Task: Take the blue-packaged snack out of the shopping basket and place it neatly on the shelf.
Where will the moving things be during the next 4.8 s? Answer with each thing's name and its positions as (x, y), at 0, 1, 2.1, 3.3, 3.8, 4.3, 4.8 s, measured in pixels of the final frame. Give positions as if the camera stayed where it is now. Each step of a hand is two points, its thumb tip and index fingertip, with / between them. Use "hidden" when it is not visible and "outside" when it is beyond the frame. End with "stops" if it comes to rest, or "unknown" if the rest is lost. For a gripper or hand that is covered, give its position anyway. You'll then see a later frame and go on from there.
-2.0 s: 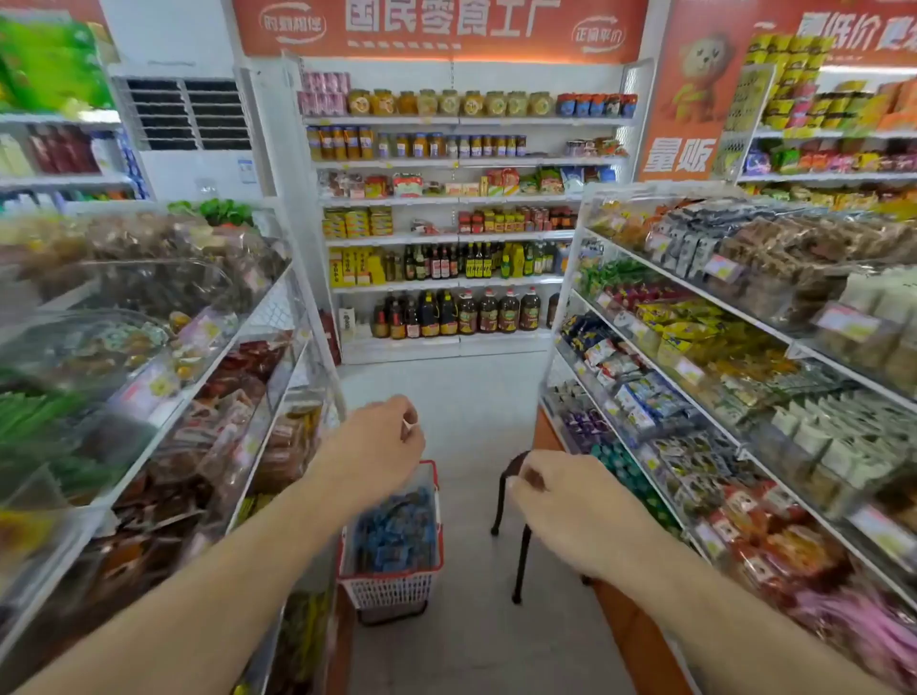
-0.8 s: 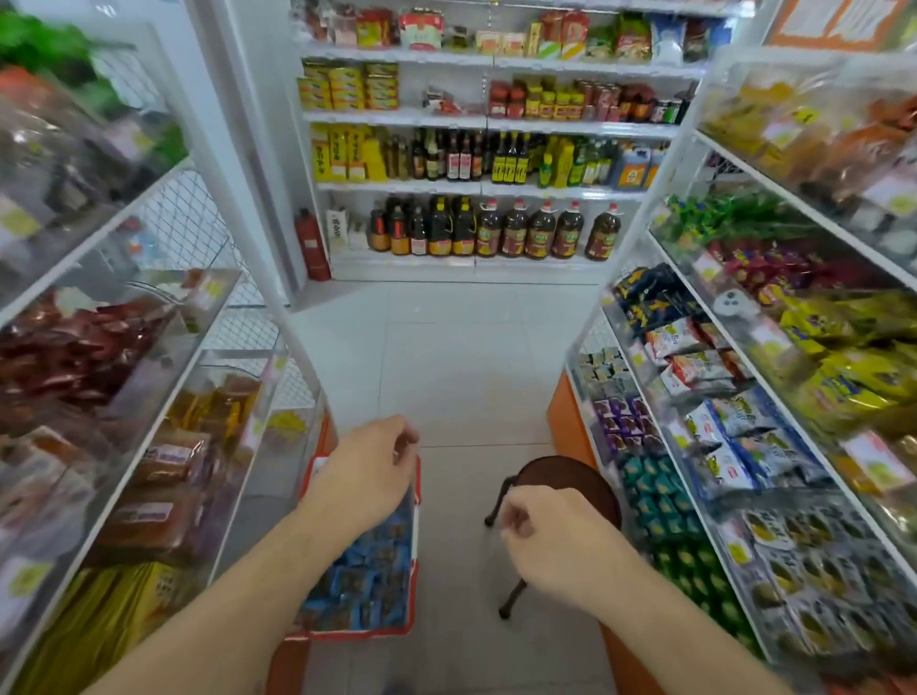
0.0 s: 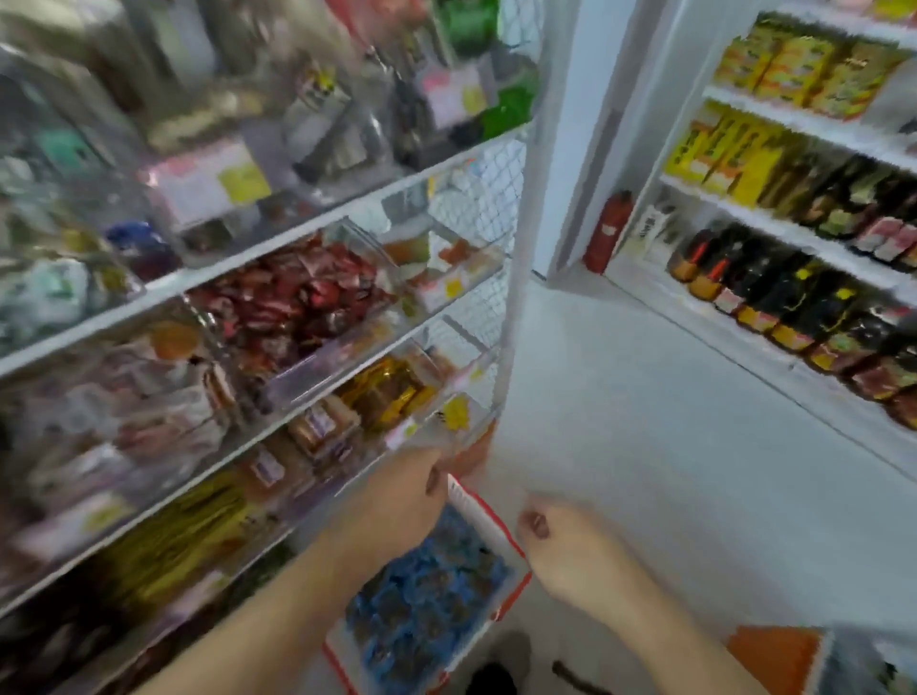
blue snack packet: hidden hidden hidden (408, 539) (415, 478) (385, 461) (385, 460)
blue snack packet: hidden (374, 441) (374, 441) (374, 441) (374, 441) (374, 441) (378, 420)
left hand: (447, 471)/(448, 478) (402, 637)/(406, 647) (361, 628)/(321, 616) (395, 551)/(394, 540) (382, 526)/(362, 509) (392, 537)/(368, 517) (392, 541)/(369, 518)
right hand: (526, 522)/(540, 549) (453, 604)/(466, 607) (456, 578)/(441, 550) (402, 532)/(396, 527) (420, 481)/(421, 478) (377, 450)/(385, 445) (387, 423)/(382, 421)

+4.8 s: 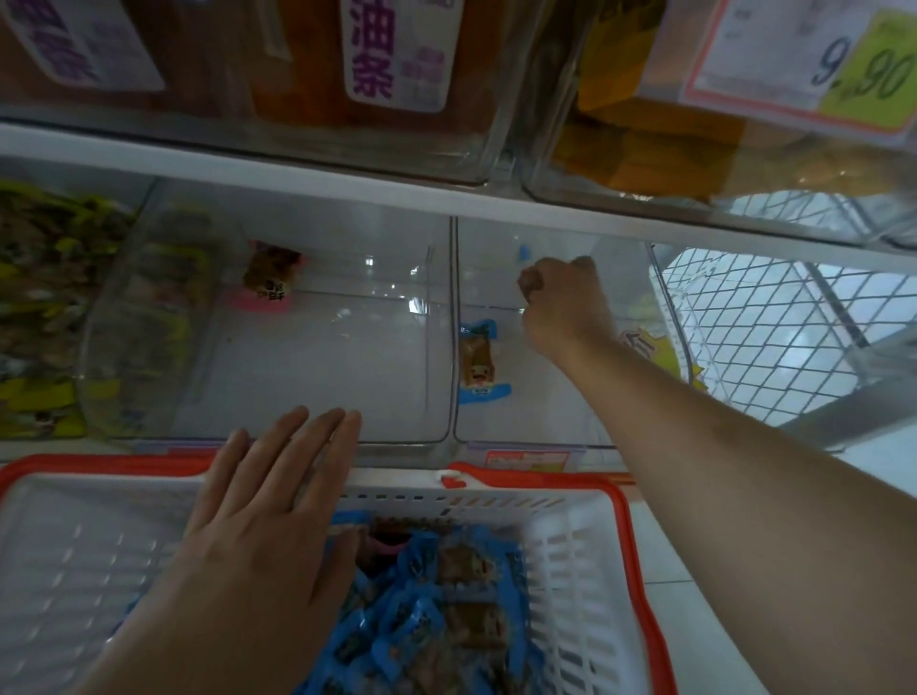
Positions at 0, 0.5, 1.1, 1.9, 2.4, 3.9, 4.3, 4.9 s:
blue snack packet: (479, 361) (479, 361) (479, 361) (475, 323) (478, 306) stops
blue snack packet: (529, 269) (526, 312) (512, 331) (519, 295) (510, 288) (519, 298) stops
blue snack packet: hidden hidden hidden hidden hidden outside (471, 583) (554, 292)
left hand: (354, 536)/(355, 429) (340, 543)/(352, 430) (341, 543)/(353, 430) (345, 547)/(353, 429) (344, 550)/(352, 428) outside (417, 560)/(445, 525) (424, 519)/(410, 414)
right hand: (536, 294)/(530, 286) (543, 327)/(532, 295) (503, 342)/(504, 339) (488, 361)/(472, 323) (497, 346)/(504, 291) (396, 680)/(395, 628) (443, 624)/(465, 566) (544, 329)/(553, 282)

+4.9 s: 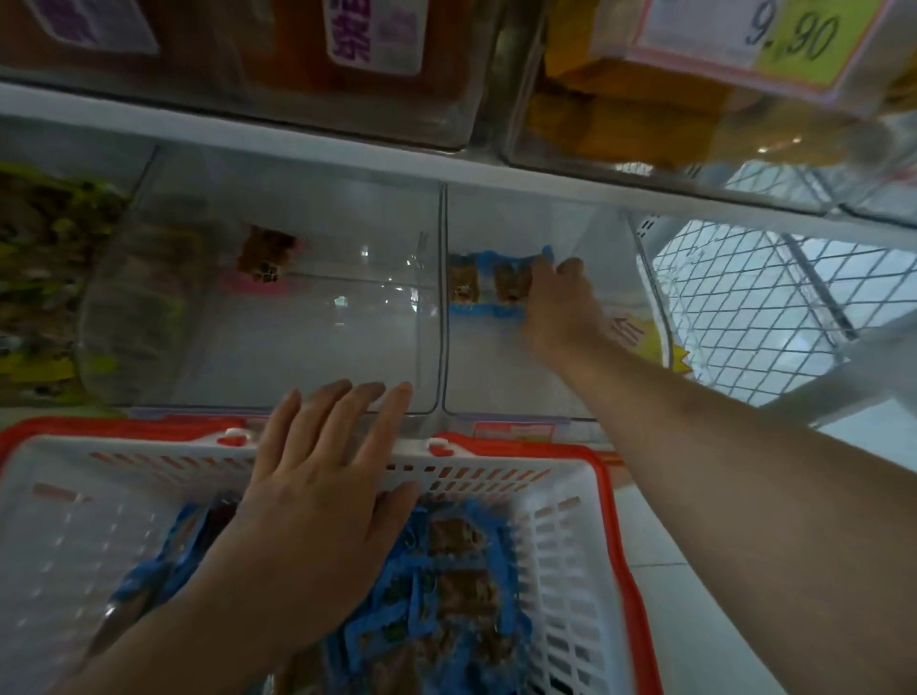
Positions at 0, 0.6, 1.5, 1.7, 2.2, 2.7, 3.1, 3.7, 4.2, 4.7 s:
blue snack packet: hidden hidden (272, 663) (250, 675) (214, 584) (527, 357) (466, 331) stops
blue snack packet: hidden hidden hidden hidden hidden hidden hidden hidden (455, 561) (387, 653)
left hand: (412, 485)/(399, 386) (407, 480)/(396, 385) outside/(1, 542) outside/(31, 552) (203, 575)/(241, 557) (311, 506)/(290, 391) (318, 550)/(301, 422) (315, 562)/(298, 414) (50, 638)/outside (167, 678)/(195, 664)
right hand: (533, 311)/(542, 266) (514, 321)/(531, 271) outside/(293, 602) outside/(252, 671) (244, 649)/(235, 560) (519, 357)/(547, 316) (466, 318)/(470, 306) (510, 316)/(505, 308) (452, 669)/(435, 546) (357, 618)/(344, 674)

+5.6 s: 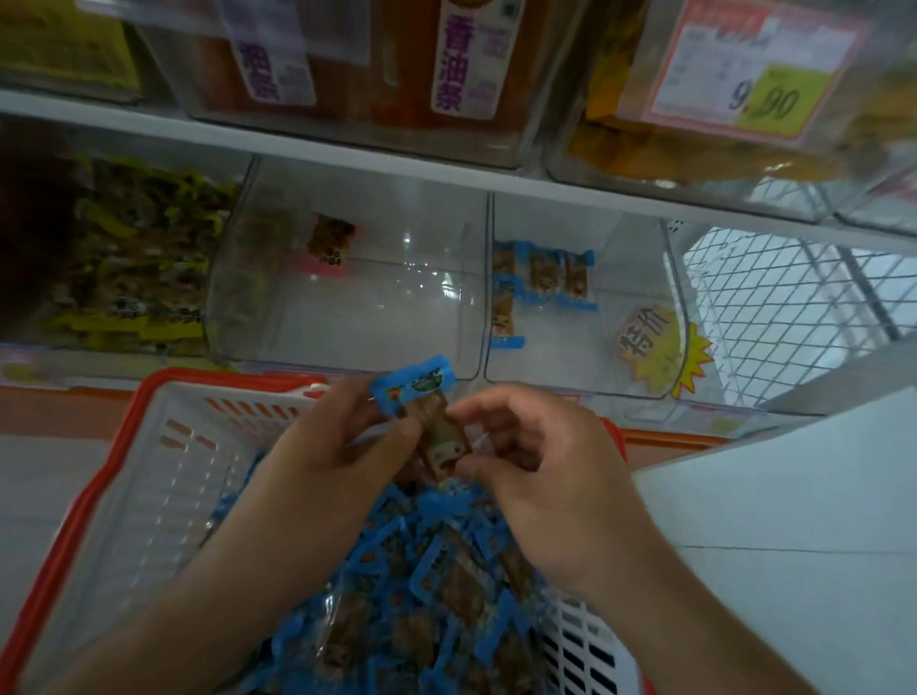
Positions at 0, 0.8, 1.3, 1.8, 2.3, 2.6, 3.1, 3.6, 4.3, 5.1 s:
blue snack packet: (436, 433) (539, 313) stops
blue snack packet: hidden hidden hidden (448, 568) (403, 563) (374, 494) (526, 410) (585, 315) stops
left hand: (415, 418)/(414, 378) (369, 480)/(361, 365) (334, 446)/(342, 361) (126, 611)/(73, 457) (241, 543)/(256, 531) (347, 488)/(375, 463) (509, 415)/(501, 376) (573, 309)/(559, 304) (610, 321)/(618, 316) (121, 587)/(104, 415)
right hand: (458, 464)/(449, 421) (556, 322)/(552, 305) (573, 343)/(560, 328) (439, 635)/(457, 533) (357, 595)/(414, 540) (390, 541)/(398, 481) (597, 428)/(625, 357) (640, 429)/(673, 375) (655, 419)/(678, 375) (441, 587)/(452, 511)

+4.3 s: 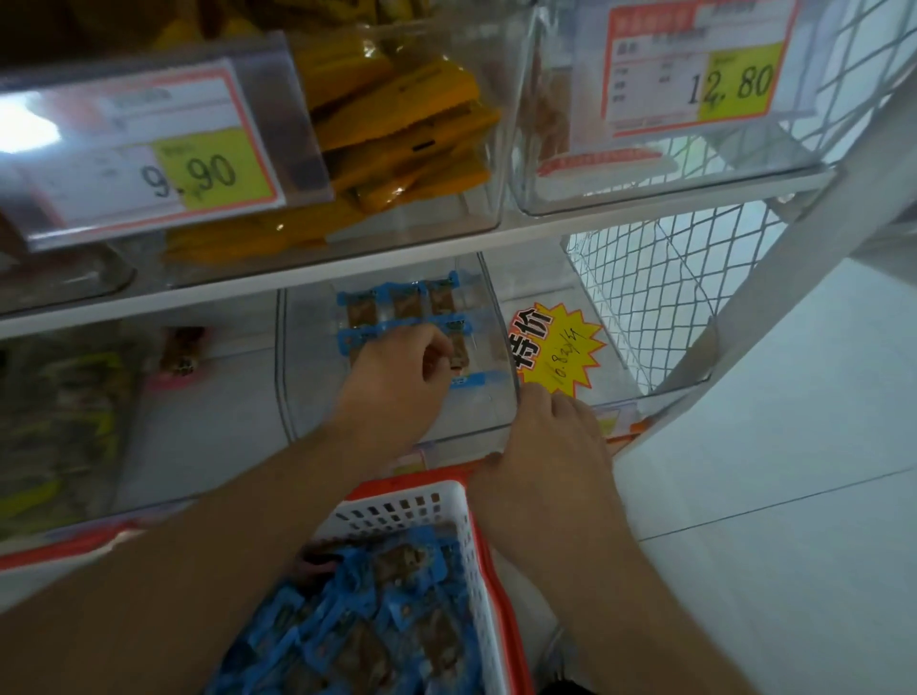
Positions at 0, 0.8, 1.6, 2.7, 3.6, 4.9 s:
blue snack packet: hidden (358, 609) (162, 608) (373, 414) (352, 414) (352, 414)
blue snack packet: hidden hidden hidden hidden (340, 628) (170, 600)
left hand: (443, 355)/(451, 347) outside outside/(107, 681) (189, 635)/(131, 513) outside (165, 661)/(184, 606)
right hand: (485, 460)/(515, 396) outside/(352, 604) (109, 609)/(152, 569) (386, 408)/(391, 389) (319, 666)/(353, 612) (121, 603)/(154, 616)

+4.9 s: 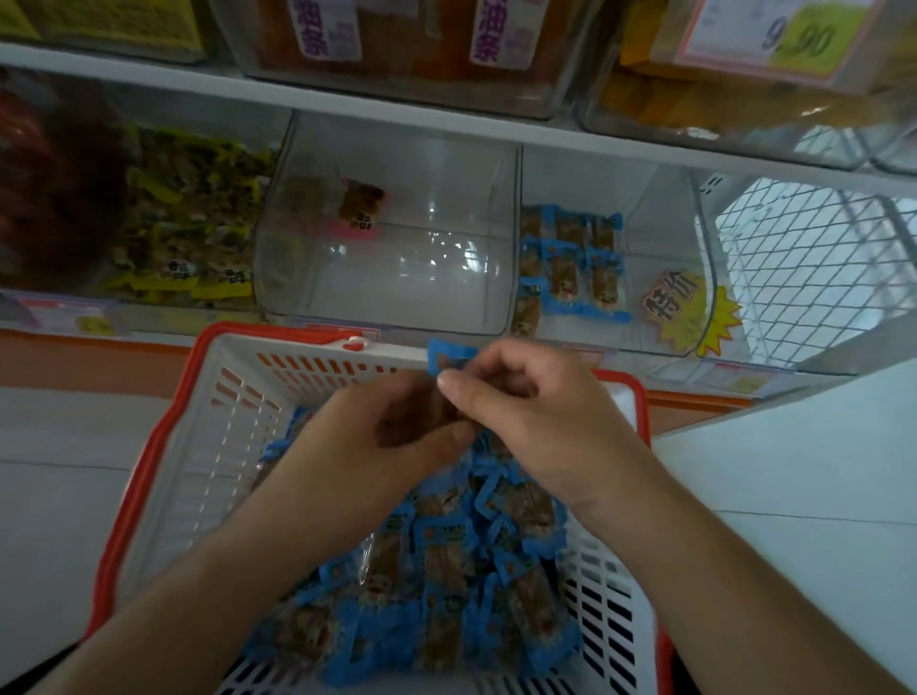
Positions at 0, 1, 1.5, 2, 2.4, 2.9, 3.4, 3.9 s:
blue snack packet: (451, 390) (605, 301) (576, 324) (572, 320) stops
blue snack packet: hidden hidden hidden hidden hidden (437, 504) (505, 500) (437, 440)
left hand: (463, 428)/(476, 395) (597, 263)/(597, 270) (561, 301)/(562, 294) (605, 313)/(589, 338) (414, 405)/(437, 370) (255, 474)/(166, 370) (322, 420)/(323, 373) (452, 462)/(472, 433)
right hand: (449, 374)/(457, 394) (690, 347)/(710, 333) (675, 359)/(695, 334) (672, 361)/(696, 343) (557, 431)/(552, 428) (412, 564)/(438, 456) (491, 463)/(501, 463) (473, 347)/(459, 399)

